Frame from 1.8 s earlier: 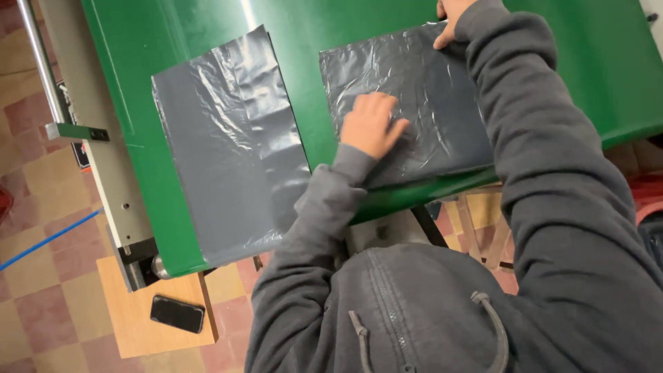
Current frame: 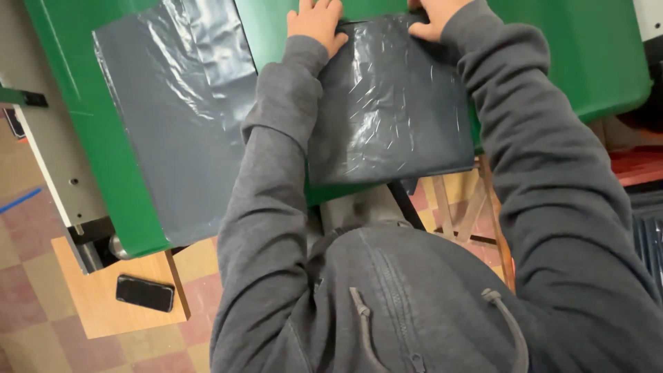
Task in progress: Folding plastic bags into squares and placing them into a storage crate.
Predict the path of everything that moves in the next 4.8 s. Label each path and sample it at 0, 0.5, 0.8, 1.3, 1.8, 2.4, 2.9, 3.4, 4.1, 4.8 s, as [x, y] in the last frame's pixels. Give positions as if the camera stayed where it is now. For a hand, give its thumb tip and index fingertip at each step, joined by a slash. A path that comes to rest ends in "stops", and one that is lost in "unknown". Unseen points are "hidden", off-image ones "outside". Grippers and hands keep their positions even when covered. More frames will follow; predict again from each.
dark gray plastic bag: [392, 102] [394, 121] [397, 106] [402, 77] [404, 51] [403, 52] [408, 39] [410, 61] [420, 55] [420, 55]
dark gray plastic bag: [178, 114] [178, 114] [178, 114] [178, 114] [178, 114] [178, 114] [178, 114] [178, 114] [178, 114] [246, 219]
left hand: [342, 34]/[334, 8] [357, 62]/[360, 28] unknown
right hand: [416, 24]/[417, 10] [423, 55]/[426, 36] unknown

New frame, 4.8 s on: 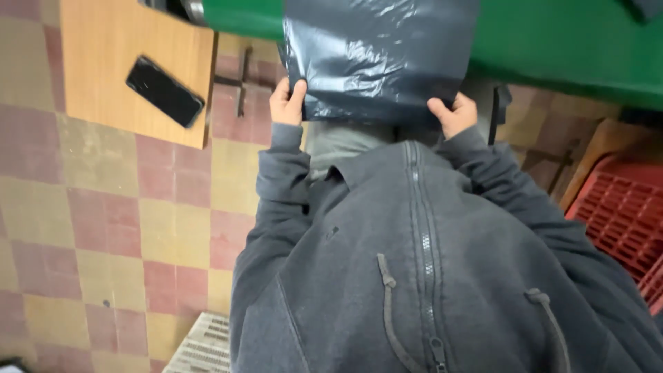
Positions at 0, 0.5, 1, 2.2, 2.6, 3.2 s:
dark gray plastic bag: [375, 52] outside outside outside outside outside
left hand: [303, 82]/[304, 83] [321, 70]/[293, 83] outside outside outside outside
right hand: [429, 100]/[434, 98] [543, 70]/[588, 13] outside outside unknown

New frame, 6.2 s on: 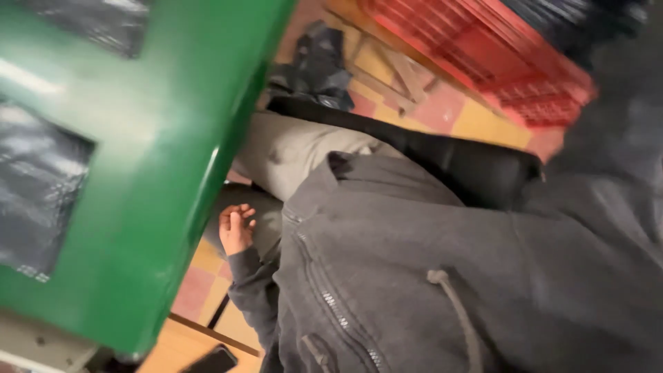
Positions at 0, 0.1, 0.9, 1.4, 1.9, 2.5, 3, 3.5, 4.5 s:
dark gray plastic bag: [36, 192] [36, 192] [93, 200] [80, 131] [112, 153] [124, 152] [106, 145] [145, 127] [168, 145]
dark gray plastic bag: [93, 21] [93, 21] outside outside stops
left hand: [233, 210]/[236, 207] [243, 224]/[238, 215] [140, 266]/[157, 240] [88, 175]/[67, 184] [158, 223]/[161, 228] [145, 218]/[143, 222] [152, 183]/[129, 204] [144, 149]/[134, 128] [218, 199]/[207, 207]

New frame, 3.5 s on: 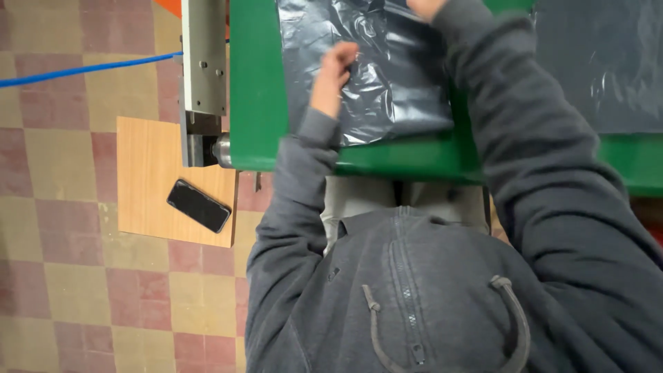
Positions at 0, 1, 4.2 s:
dark gray plastic bag: [371, 64] [389, 109] [496, 48]
dark gray plastic bag: [603, 62] [603, 62] outside
left hand: [343, 71]/[353, 49] [336, 158]/[324, 154] [548, 46]/outside
right hand: [417, 2]/[419, 2] [353, 151]/[340, 126] unknown

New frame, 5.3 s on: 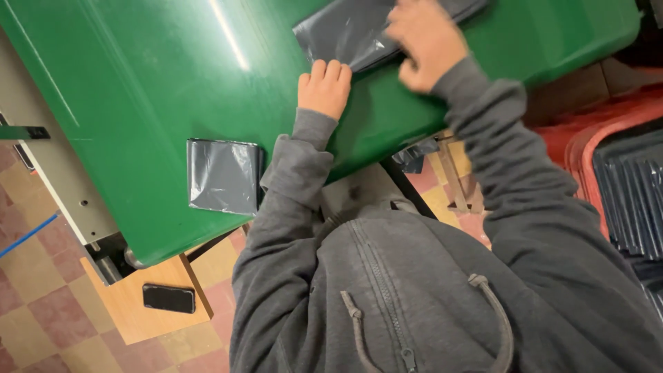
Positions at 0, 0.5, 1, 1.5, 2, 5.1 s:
dark gray plastic bag: [224, 176] [224, 176] [224, 176] [224, 176] [192, 168] hidden
dark gray plastic bag: [373, 26] [400, 42] [429, 36] [276, 132] [249, 159] hidden
left hand: [342, 73]/[340, 67] [347, 11]/[371, 53] [387, 12]/[374, 10] [236, 160]/[225, 154] [226, 152]/[196, 148] [342, 196]/[339, 184]
right hand: [408, 56]/[396, 29] [423, 80]/[417, 71] [444, 61]/[442, 47] [306, 117]/[304, 98] [260, 163]/[258, 141] unknown

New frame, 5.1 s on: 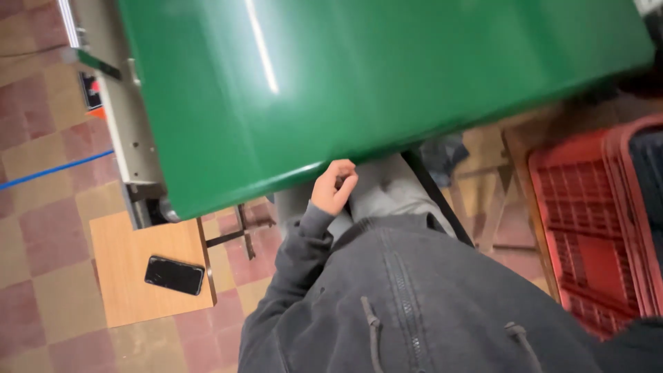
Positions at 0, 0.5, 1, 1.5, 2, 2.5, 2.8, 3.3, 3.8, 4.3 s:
dark gray plastic bag: hidden hidden [395, 9] [395, 9] [407, 63] [411, 51] [406, 74] [388, 51] [386, 47] [390, 55]
left hand: [355, 179]/[354, 168] [335, 164]/[331, 154] [394, 145]/[384, 107] [402, 122]/[405, 103] [390, 111]/[388, 91] [416, 117]/[389, 94] [355, 146]/[356, 135] [307, 9]/[317, 23] [321, 42]/[312, 38] [334, 28]/[359, 35]

